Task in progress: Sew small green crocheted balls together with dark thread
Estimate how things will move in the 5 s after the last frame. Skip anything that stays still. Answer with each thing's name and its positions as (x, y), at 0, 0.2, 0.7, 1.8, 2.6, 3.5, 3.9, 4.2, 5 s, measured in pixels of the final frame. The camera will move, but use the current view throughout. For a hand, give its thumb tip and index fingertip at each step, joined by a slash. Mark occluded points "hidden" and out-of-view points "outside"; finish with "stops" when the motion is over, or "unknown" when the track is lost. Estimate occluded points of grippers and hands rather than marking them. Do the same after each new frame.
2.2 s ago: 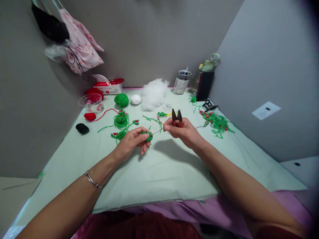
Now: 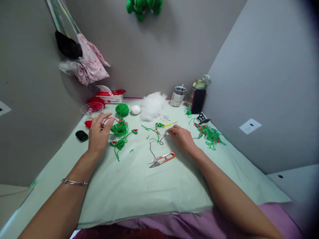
needle with dark thread: (156, 141) (156, 141) (155, 140) (163, 131) (166, 130) (164, 133) (166, 132) (167, 135) (184, 136)
right hand: (170, 132)/(166, 134) (167, 133)/(164, 134) (165, 132)/(163, 132) (183, 118)/(185, 117) (191, 118)/(193, 116) (188, 118)/(190, 118) (189, 117)/(192, 118) (188, 120)/(188, 117) (191, 116)/(189, 115)

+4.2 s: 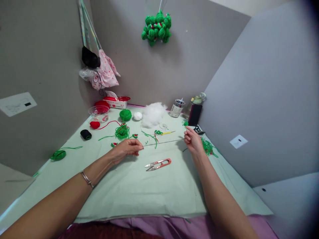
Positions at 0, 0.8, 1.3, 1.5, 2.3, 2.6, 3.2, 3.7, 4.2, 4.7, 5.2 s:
small green crocheted ball: (185, 123) (185, 123) (148, 142) (152, 166) (138, 148) (141, 142) (138, 164) (140, 166) (134, 157) stops
needle with dark thread: (165, 142) (181, 146) (173, 150) (162, 154) (166, 151) (158, 153) (158, 153) (156, 154) (169, 140) (153, 154) (151, 153)
left hand: (144, 148)/(141, 149) (154, 163)/(152, 165) (152, 155)/(150, 142) (153, 158)/(154, 158) (142, 140)/(148, 141) (141, 137)/(147, 138) (154, 155)/(155, 158) (157, 161)/(160, 156) (149, 148)/(150, 154) stops
right hand: (185, 130)/(185, 127) (188, 127)/(186, 127) (161, 132)/(160, 136) (159, 137)/(157, 141) (167, 132)/(166, 125) (155, 142)/(155, 145) (161, 139)/(159, 140) (161, 140)/(160, 141) (197, 120)/(198, 122) (155, 142)/(150, 142) (152, 148)/(150, 148)

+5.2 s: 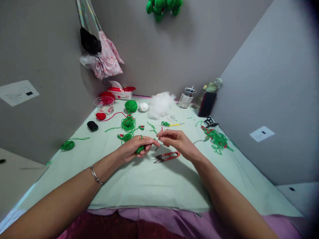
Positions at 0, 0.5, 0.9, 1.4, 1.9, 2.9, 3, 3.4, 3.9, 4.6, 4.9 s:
small green crocheted ball: (140, 149) (141, 151) (141, 149) (140, 148) (140, 147) (142, 144) (141, 143) (141, 144) (140, 142) (136, 140) (134, 139)
needle with dark thread: (159, 145) (158, 147) (160, 144) (160, 146) (160, 144) (160, 147) (160, 146) (159, 147) (161, 145) (165, 131) (171, 124)
left hand: (155, 140)/(159, 146) (156, 141)/(159, 147) (155, 139)/(157, 146) (155, 138)/(157, 143) (155, 139)/(153, 141) (155, 142)/(154, 146) (153, 141)/(152, 145) (154, 142)/(149, 144) (155, 141)/(154, 136) (143, 128)/(141, 133) (142, 127)/(138, 133)
right hand: (159, 140)/(157, 140) (159, 139)/(156, 141) (161, 136)/(161, 140) (161, 136)/(162, 140) (161, 134)/(162, 138) (156, 138)/(158, 142) (155, 139)/(157, 143) (154, 141)/(155, 145) (158, 136)/(159, 140) (187, 117)/(187, 114) (203, 116)/(206, 116)

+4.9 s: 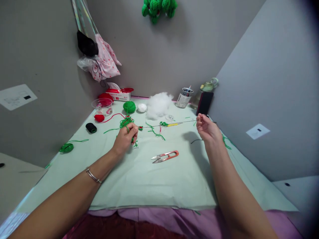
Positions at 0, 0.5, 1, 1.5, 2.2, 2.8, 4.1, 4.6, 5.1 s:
small green crocheted ball: (133, 140) (133, 141) (140, 148) (137, 147) (136, 146) (135, 144) hidden hidden hidden
needle with dark thread: (168, 124) (166, 131) (158, 142) (155, 140) (153, 142) (158, 138) (152, 142) (153, 143) (153, 136)
left hand: (140, 127)/(136, 134) (142, 127)/(139, 135) (153, 137)/(152, 143) (152, 135)/(152, 139) (153, 143)/(148, 145) (150, 135)/(144, 136) (153, 143)/(145, 143) (154, 144)/(144, 142) (150, 136)/(140, 137)
right hand: (200, 115)/(203, 115) (185, 124)/(186, 126) (161, 132)/(155, 132) (154, 137)/(156, 141) (154, 140)/(154, 144) (156, 136)/(160, 141) (154, 141)/(153, 145) (153, 141)/(153, 146) (157, 138)/(158, 143)

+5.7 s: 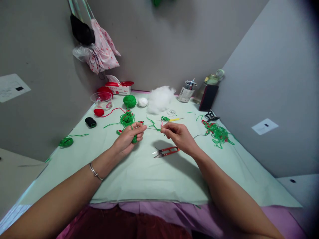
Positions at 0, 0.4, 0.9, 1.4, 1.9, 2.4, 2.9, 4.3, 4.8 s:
small green crocheted ball: (134, 139) (138, 128) (143, 126) (149, 129) (151, 133) (153, 129) (152, 129) (155, 134) (153, 131)
needle with dark thread: (157, 130) (160, 136) (165, 141) (160, 142) (160, 145) (159, 143) stops
left hand: (148, 126)/(141, 128) (138, 122)/(138, 121) (142, 122)/(149, 121) (149, 126)/(151, 124) (155, 134)/(155, 129) (138, 116)/(141, 117) (152, 130)/(153, 125) (156, 138)/(156, 130) (154, 135)/(154, 129)
right hand: (162, 129)/(164, 135) (167, 131)/(158, 125) (165, 129)/(161, 130) (160, 133)/(157, 133) (158, 136)/(157, 139) (157, 132)/(159, 135) (157, 133)/(156, 135) (157, 136)/(159, 135) (159, 136)/(156, 137)

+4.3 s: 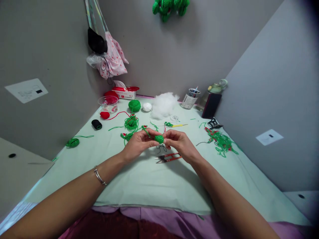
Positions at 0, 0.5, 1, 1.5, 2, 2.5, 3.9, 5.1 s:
small green crocheted ball: (159, 139) (158, 136) (159, 139) (154, 145) (154, 144) (151, 141) (150, 132) (154, 133)
needle with dark thread: (162, 148) (163, 147) (162, 148) (166, 146) (173, 141) (181, 134) (153, 142) (153, 151)
left hand: (160, 143)/(160, 135) (159, 140)/(159, 134) (161, 143)/(158, 136) (155, 149)/(155, 145) (156, 148)/(155, 145) (155, 144)/(155, 141) (152, 128)/(148, 130) (154, 129)/(154, 131)
right hand: (161, 141)/(163, 141) (163, 141)/(160, 142) (161, 142)/(162, 140) (168, 138)/(165, 139) (159, 143)/(159, 146) (219, 113)/(224, 117) (154, 151)/(155, 154) (158, 141)/(158, 143)

